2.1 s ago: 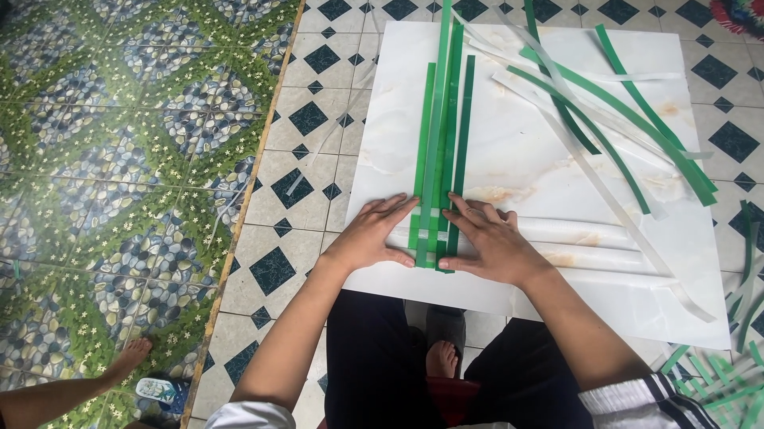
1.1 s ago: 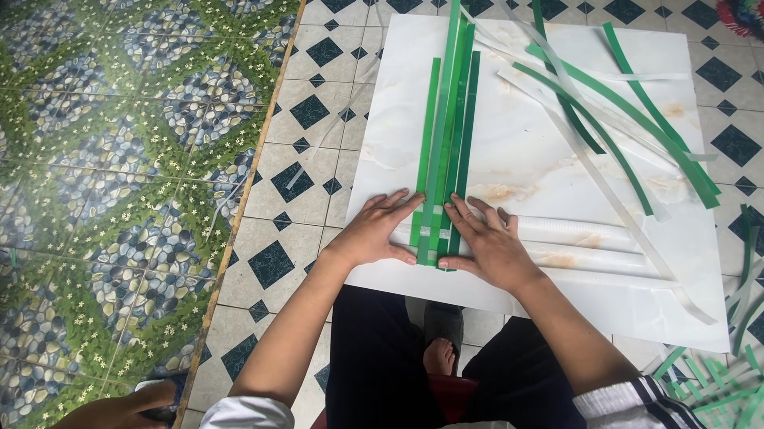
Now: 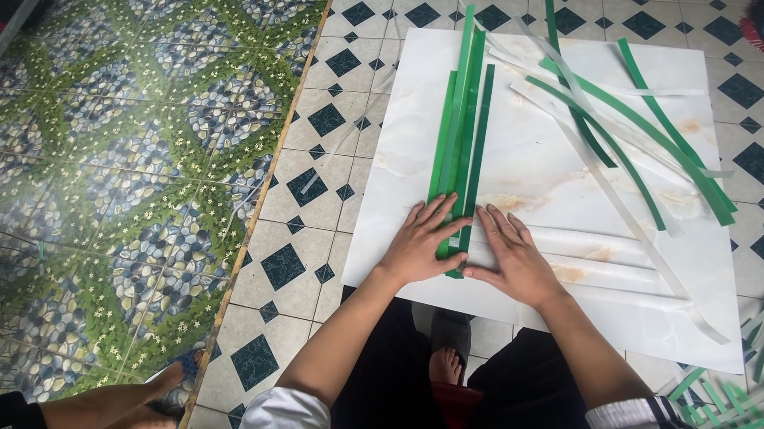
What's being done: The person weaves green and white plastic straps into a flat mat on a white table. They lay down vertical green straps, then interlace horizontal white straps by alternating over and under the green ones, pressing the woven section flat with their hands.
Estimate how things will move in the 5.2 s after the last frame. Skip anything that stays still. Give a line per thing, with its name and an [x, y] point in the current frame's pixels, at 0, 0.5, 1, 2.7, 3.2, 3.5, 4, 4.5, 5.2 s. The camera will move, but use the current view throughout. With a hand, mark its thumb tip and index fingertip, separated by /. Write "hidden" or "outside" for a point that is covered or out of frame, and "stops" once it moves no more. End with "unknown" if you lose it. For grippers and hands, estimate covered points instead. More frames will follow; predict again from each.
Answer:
green plastic strap: [609, 138] [609, 138] [609, 138] hidden [510, 149] [535, 100] [550, 107] [532, 137] [606, 118]
right hand: [458, 275]/[477, 209] [470, 254]/[475, 206] [469, 253]/[475, 208] [587, 201]/[586, 198] [519, 231]/[510, 254] [514, 199]/[494, 197] [501, 187]/[499, 191] [500, 216]/[502, 218] [560, 221]/[574, 230]

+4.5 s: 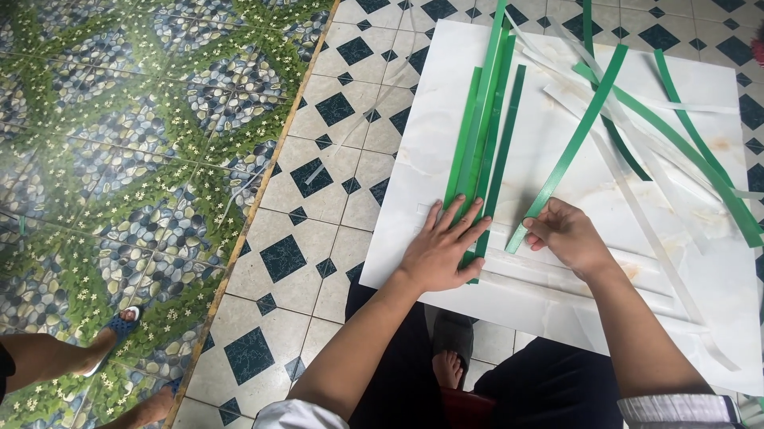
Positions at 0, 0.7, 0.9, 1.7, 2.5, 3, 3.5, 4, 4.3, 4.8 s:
green plastic strap: [574, 145] [658, 132] [658, 150] [554, 181] [523, 183] stops
right hand: [527, 224]/[528, 227] [590, 234]/[605, 245] [605, 245]/[616, 255] [530, 233]/[541, 210] [515, 230]/[528, 201] [514, 234]/[524, 210] [513, 236]/[522, 215] [514, 228]/[529, 207] [512, 217]/[525, 207] [523, 213]/[520, 214]

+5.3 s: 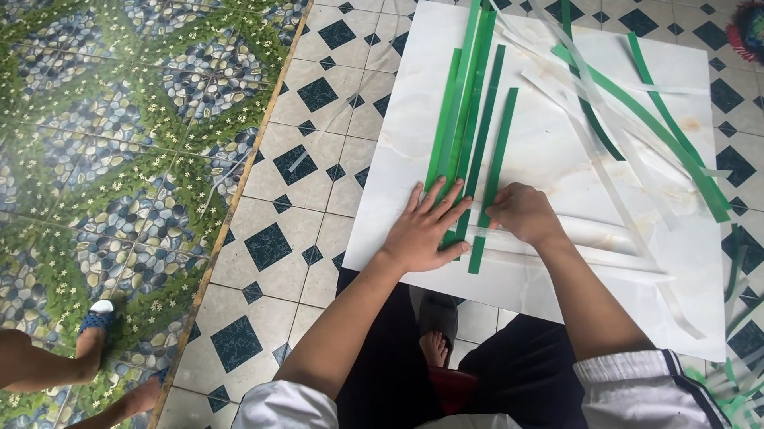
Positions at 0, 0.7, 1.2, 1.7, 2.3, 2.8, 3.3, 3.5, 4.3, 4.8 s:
left hand: [467, 246]/[473, 199] [459, 236]/[473, 201] [457, 232]/[473, 202] [453, 228]/[474, 205] [454, 238]/[474, 207] [455, 248]/[468, 203] [447, 237]/[465, 204] [433, 231]/[458, 201] [442, 235]/[461, 188] [441, 235]/[459, 197]
right hand: [487, 215]/[497, 207] [467, 268]/[485, 203] [472, 256]/[482, 200] [455, 256]/[479, 206] [453, 265]/[478, 205] [465, 263]/[473, 209] [467, 266]/[472, 207] [460, 263]/[474, 206] [457, 261]/[468, 210] [448, 262]/[468, 210]

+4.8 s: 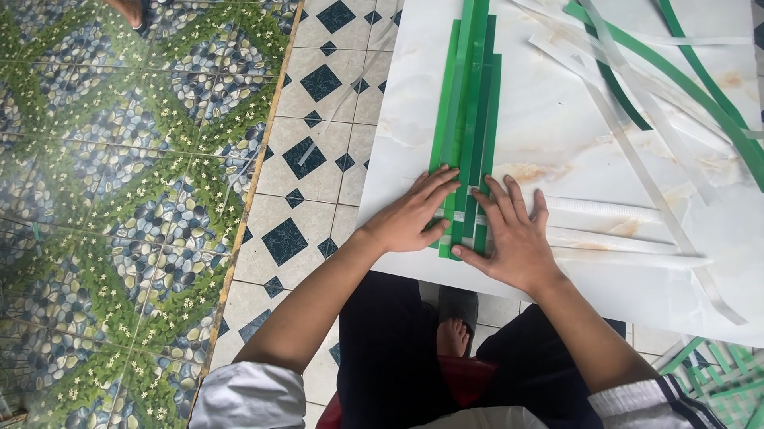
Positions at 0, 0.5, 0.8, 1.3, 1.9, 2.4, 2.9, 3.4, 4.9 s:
left hand: [445, 224]/[462, 182] [437, 237]/[461, 180] [438, 239]/[460, 176] [441, 242]/[455, 169] [444, 247]/[453, 167] [439, 221]/[449, 167] [433, 211]/[446, 164] [415, 196]/[428, 171] [426, 224]/[431, 202]

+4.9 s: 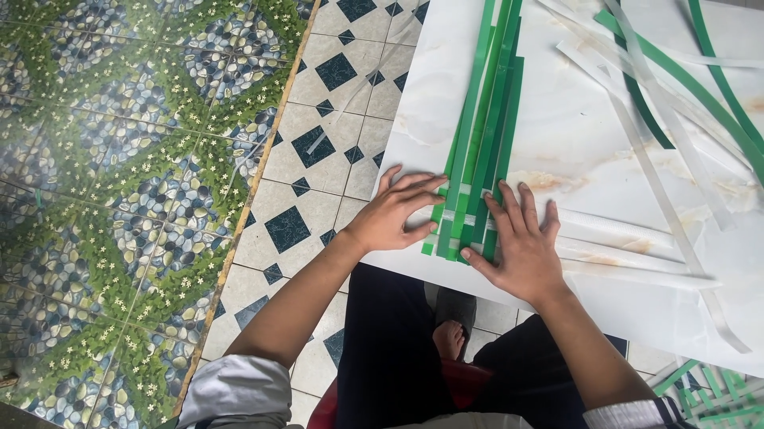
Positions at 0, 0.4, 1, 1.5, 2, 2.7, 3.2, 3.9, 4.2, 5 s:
translucent white plastic strap: [658, 191] [658, 191] [658, 191] [658, 191] [658, 191] [658, 191] [658, 191] [664, 178] [672, 181] [671, 198]
left hand: [435, 226]/[442, 203] [444, 227]/[446, 203] [459, 232]/[454, 190] [490, 232]/[493, 187] [483, 234]/[502, 200] [507, 242]/[499, 198] [501, 243]/[507, 195] [501, 238]/[509, 194] [500, 238]/[507, 195] [495, 241]/[504, 199]
right hand: [461, 254]/[487, 200] [463, 254]/[487, 201] [472, 243]/[494, 195] [511, 233]/[509, 202] [497, 243]/[496, 212] [505, 243]/[499, 210] [750, 198]/[742, 193] [671, 188]/[684, 173] [727, 182]/[726, 168] [696, 240]/[699, 235]

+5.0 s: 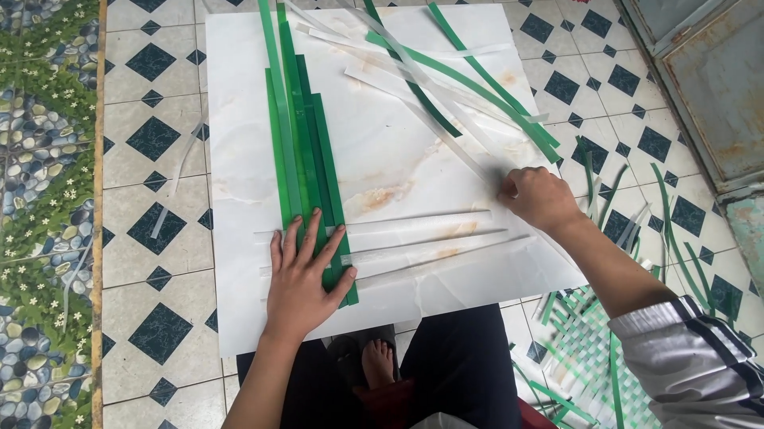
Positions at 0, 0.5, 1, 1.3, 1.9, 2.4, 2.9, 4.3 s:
translucent white plastic strap: [480, 169] [508, 206] [476, 176] [463, 169] [435, 220] [433, 209] [423, 239] [422, 242]
left hand: [354, 270]/[345, 229] [354, 271]/[345, 228] [353, 270]/[342, 229] [352, 270]/[341, 230] [354, 277]/[330, 228] [353, 273]/[334, 239] [353, 275]/[346, 236] [352, 272]/[341, 240]
right hand: [507, 197]/[508, 192] [533, 215]/[532, 214] [506, 193]/[507, 186] [494, 194]/[491, 191] [433, 230]/[435, 215] [444, 235]/[433, 221] [431, 256]/[428, 220] [434, 257]/[429, 223]

